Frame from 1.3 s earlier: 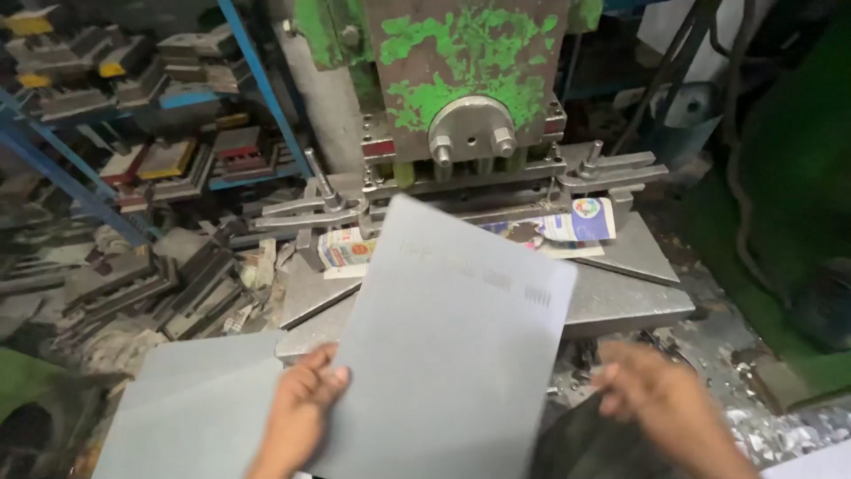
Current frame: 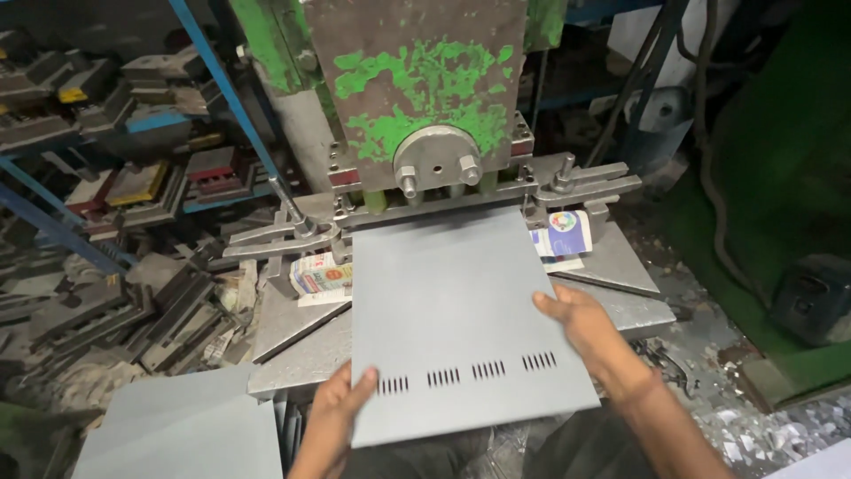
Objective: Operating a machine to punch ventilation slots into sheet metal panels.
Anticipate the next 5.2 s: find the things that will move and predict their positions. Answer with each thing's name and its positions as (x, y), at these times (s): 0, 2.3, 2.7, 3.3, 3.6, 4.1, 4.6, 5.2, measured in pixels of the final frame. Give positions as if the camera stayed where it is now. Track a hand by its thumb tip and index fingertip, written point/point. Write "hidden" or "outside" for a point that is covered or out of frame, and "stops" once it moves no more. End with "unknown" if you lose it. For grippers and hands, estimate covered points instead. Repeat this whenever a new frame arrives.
grey sheet metal panel: (459, 323) (445, 437) (421, 447) (437, 442) (414, 433) stops
grey sheet metal panel: (179, 446) (179, 446) outside outside outside outside outside outside
right hand: (541, 300)/(533, 285) (527, 475)/(512, 463) outside/(500, 470) outside/(512, 472) outside outside outside outside

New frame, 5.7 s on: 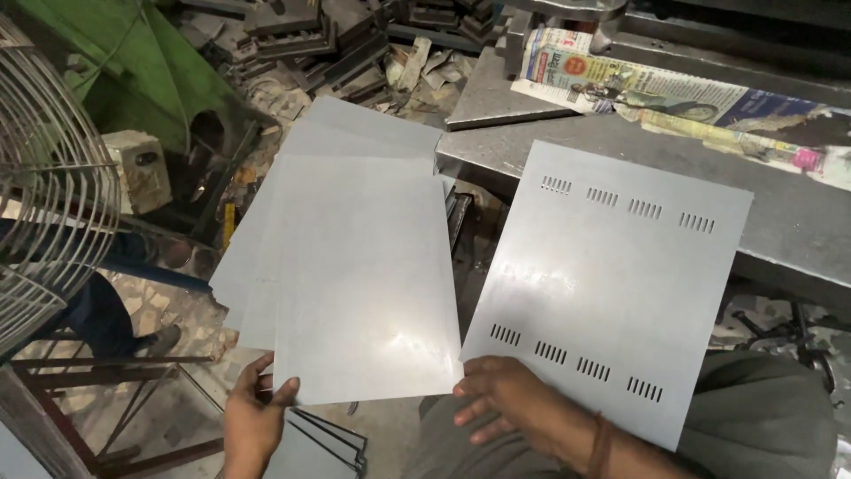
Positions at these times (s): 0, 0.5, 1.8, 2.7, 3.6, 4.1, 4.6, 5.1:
grey sheet metal panel: (363, 286) (360, 290) (361, 286) (365, 289) (411, 265) (681, 267) (761, 200) (779, 149)
right hand: (462, 384)/(464, 376) (457, 394)/(454, 393) (463, 388)/(459, 388) (467, 386)/(463, 394) (528, 364)/(515, 371) (829, 401)/(775, 371) outside outside

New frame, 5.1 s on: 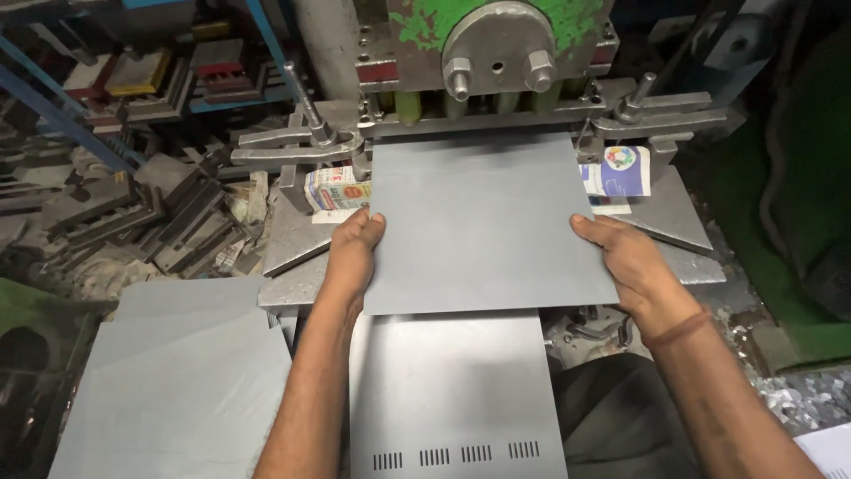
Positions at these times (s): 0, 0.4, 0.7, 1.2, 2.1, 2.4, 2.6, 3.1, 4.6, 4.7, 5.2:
grey sheet metal panel: (481, 220) (492, 221) (491, 222) (494, 219) (452, 340) (495, 250) (497, 222) (491, 221) (477, 371) stops
grey sheet metal panel: (173, 406) (173, 406) (173, 406) (173, 406) (173, 406) (173, 406) (173, 406) (173, 406) hidden outside (473, 333)
left hand: (377, 219)/(387, 213) (388, 217)/(394, 201) (388, 215)/(395, 202) (388, 213)/(396, 202) (334, 246)/(323, 205) (395, 308)/(407, 300) (392, 244)/(404, 243) (392, 233)/(401, 238) unknown
right hand: (575, 222)/(567, 227) (583, 218)/(574, 220) (584, 214)/(575, 214) (585, 212)/(576, 214) (547, 303)/(541, 294) (611, 253)/(595, 262) (595, 207)/(598, 216) (584, 193)/(583, 193) (553, 376)/(558, 345) (501, 394)/(499, 369) (583, 339)/(564, 316)

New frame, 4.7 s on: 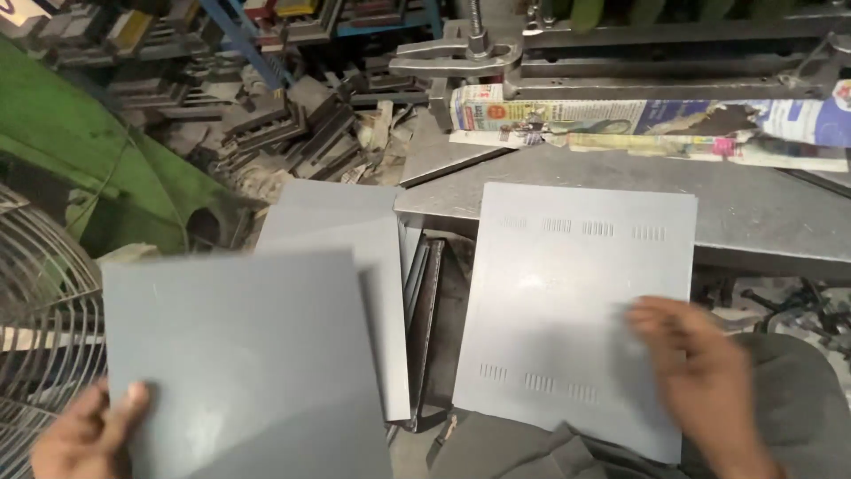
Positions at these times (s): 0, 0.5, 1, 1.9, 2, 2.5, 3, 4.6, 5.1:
grey sheet metal panel: (246, 379) (652, 234) (734, 135) (732, 132) (734, 132) (662, 264) (738, 172) (648, 221) (673, 302)
grey sheet metal panel: (372, 286) (372, 286) (372, 286) (372, 286) (372, 286) (372, 286) (372, 286) (314, 351) (373, 324)
left hand: (146, 401)/(140, 407) (497, 220)/(499, 215) (568, 125)/(576, 117) (575, 110)/(579, 105) (576, 114)/(578, 110) (539, 180)/(551, 157) (566, 212)/(558, 205) (282, 372)/(236, 364) unknown
right hand: (642, 333)/(643, 310) (770, 295)/(741, 271) (836, 170)/(818, 174) (818, 156)/(808, 153) (829, 167)/(815, 168) (727, 230)/(795, 129) (843, 186)/(804, 198) (764, 275)/(743, 266) (723, 333)/(752, 291)

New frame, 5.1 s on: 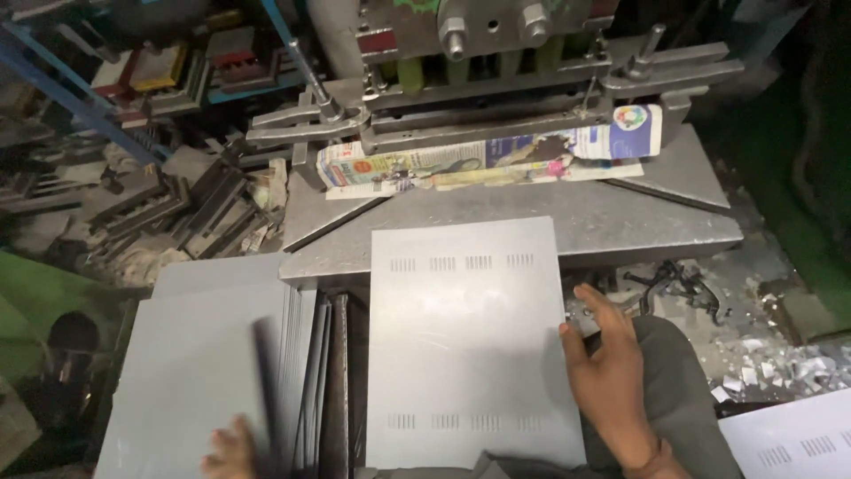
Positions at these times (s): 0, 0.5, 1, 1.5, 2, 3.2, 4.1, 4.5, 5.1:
grey sheet metal panel: (279, 396) (357, 313) (508, 196) (496, 193) (506, 188) (506, 226) (509, 186) (503, 181) (483, 339)
grey sheet metal panel: (186, 386) (186, 386) (186, 386) (186, 386) (186, 386) (186, 386) (186, 386) (186, 386) (167, 358)
right hand: (566, 334)/(577, 294) (541, 323)/(512, 311) (624, 202)/(615, 201) (605, 165)/(603, 161) (602, 161)/(604, 159) (615, 214)/(598, 223) (608, 139)/(607, 140) (608, 147)/(591, 155) (564, 310)/(566, 279)

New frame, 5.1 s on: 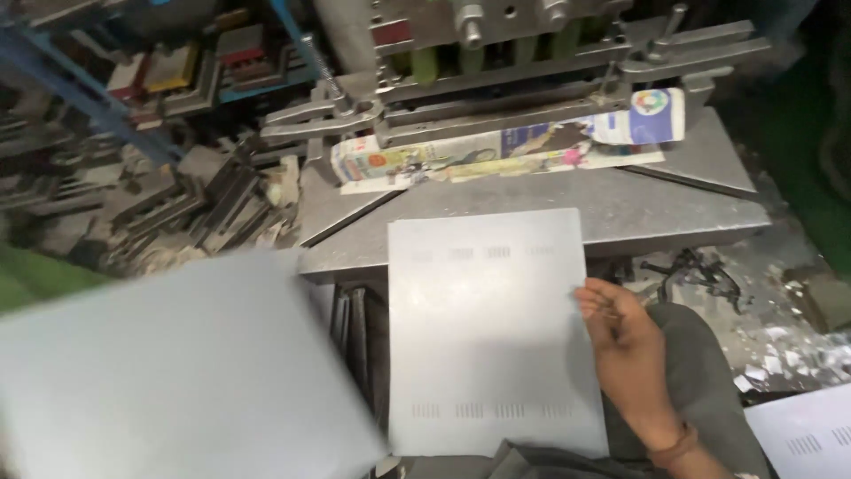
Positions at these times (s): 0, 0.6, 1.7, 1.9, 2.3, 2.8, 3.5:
grey sheet metal panel: (179, 392) (522, 224) (518, 187) (514, 193) (476, 327) (515, 206) (518, 187)
left hand: (131, 452)/(114, 439) (421, 219)/(431, 220) (427, 156)/(430, 156) (417, 201)/(421, 195) (414, 240)/(435, 221) (429, 250)/(433, 243) (431, 192)/(432, 192)
right hand: (587, 317)/(588, 284) (631, 224)/(630, 228) (625, 148)/(630, 158) (620, 217)/(626, 226) (504, 268)/(503, 185) (631, 183)/(617, 195) (611, 137)/(621, 142)

